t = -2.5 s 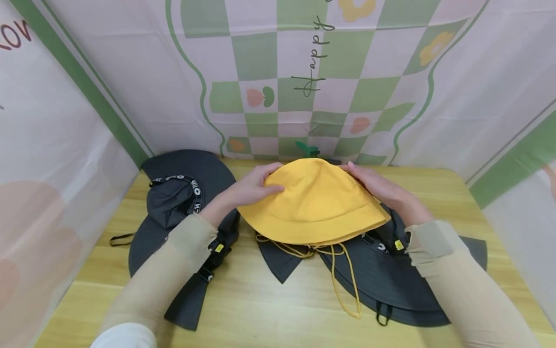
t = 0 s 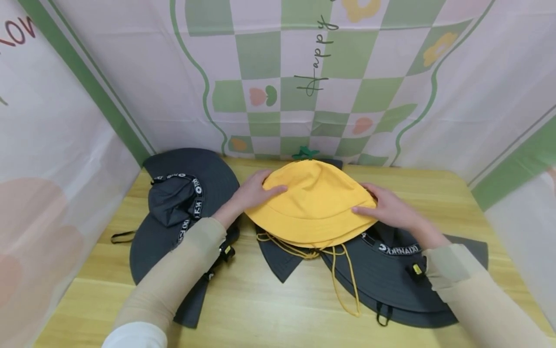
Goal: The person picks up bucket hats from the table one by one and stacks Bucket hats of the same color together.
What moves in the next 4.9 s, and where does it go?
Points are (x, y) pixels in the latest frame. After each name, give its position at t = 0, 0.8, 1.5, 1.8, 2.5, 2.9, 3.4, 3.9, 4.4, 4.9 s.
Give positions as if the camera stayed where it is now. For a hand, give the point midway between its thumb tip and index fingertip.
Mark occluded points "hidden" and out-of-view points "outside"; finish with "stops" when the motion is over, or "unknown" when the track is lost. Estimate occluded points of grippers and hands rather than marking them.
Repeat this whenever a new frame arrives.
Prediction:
stack of yellow bucket hats: (311, 202) (313, 201) (341, 187) (363, 187) (391, 191) (404, 192) (408, 195) stops
left hand: (295, 184) (280, 195) (300, 181) (314, 186) (347, 193) (367, 197) (373, 196) (378, 189) stops
right hand: (364, 196) (371, 194) (408, 184) (427, 179) (454, 176) (471, 176) (474, 182) (470, 185) (453, 186) (432, 185)

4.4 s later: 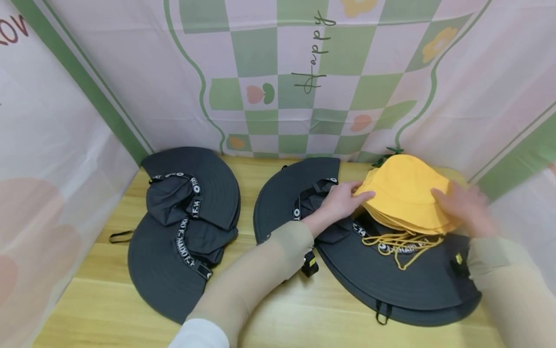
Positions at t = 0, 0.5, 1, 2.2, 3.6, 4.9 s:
stack of yellow bucket hats: (408, 193) (408, 192) (408, 193) (406, 192) (410, 189) (425, 174)
dark gray bucket hat: (396, 267) (396, 267) (396, 267) (394, 264) (370, 262) (367, 255)
left hand: (380, 186) (380, 187) (377, 189) (371, 228) (347, 232) (345, 224)
right hand: (454, 184) (432, 183) (428, 189) (428, 188) (435, 187) (373, 196)

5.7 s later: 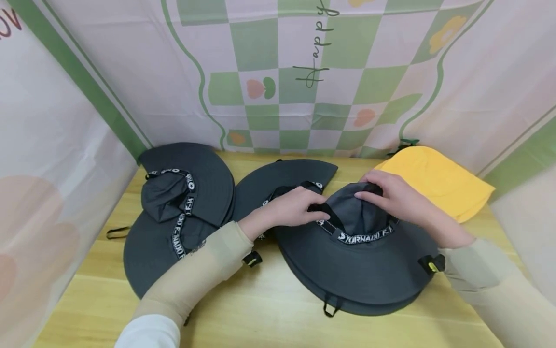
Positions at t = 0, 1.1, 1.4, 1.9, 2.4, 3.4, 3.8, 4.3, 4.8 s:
dark gray bucket hat: (358, 246) (359, 223) (364, 219) (374, 217) (385, 211) (395, 197) (389, 200) (373, 203) (349, 204)
dark gray bucket hat: (278, 184) (278, 184) (278, 184) (278, 184) (280, 186) (286, 171) (290, 171) (293, 167) (294, 163)
left hand: (335, 217) (330, 190) (335, 197) (316, 196) (290, 216) (268, 184) (270, 173) (281, 170) (293, 171)
right hand: (368, 193) (391, 192) (405, 184) (408, 173) (423, 167) (450, 158) (442, 163) (421, 166) (397, 166)

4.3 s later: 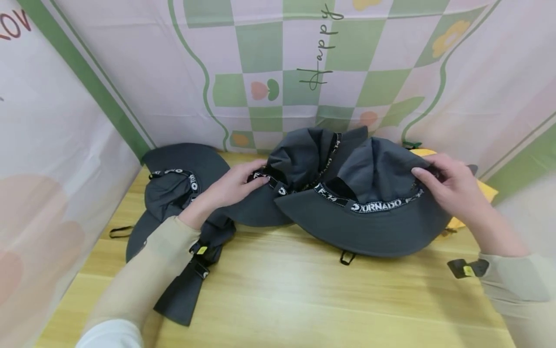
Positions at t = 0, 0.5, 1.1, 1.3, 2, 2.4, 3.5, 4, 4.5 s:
dark gray bucket hat: (375, 205) (352, 205) (334, 202) (331, 200) (325, 203) (323, 201) (304, 202) (303, 204) (300, 199)
dark gray bucket hat: (297, 169) (299, 165) (296, 163) (289, 171) (261, 200) (257, 202) hidden hidden hidden
left hand: (285, 171) (296, 172) (296, 169) (298, 170) (304, 174) (300, 173) (275, 186) (268, 187) (264, 178)
right hand: (423, 168) (399, 168) (383, 163) (379, 161) (370, 162) (369, 158) (348, 164) (347, 181) (350, 179)

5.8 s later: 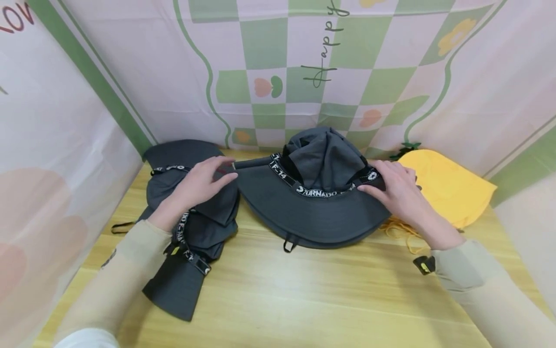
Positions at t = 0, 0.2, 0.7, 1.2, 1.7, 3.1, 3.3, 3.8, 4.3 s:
dark gray bucket hat: (316, 193) (316, 193) (315, 194) (316, 193) (318, 195) (319, 196) (319, 196) (323, 197) (335, 203)
dark gray bucket hat: (181, 169) (181, 169) (181, 169) (189, 181) (190, 182) (175, 142) (178, 129) (209, 136) (247, 155)
left hand: (247, 167) (226, 161) (187, 162) (166, 180) (172, 177) (151, 130) (152, 125) (185, 129) (244, 140)

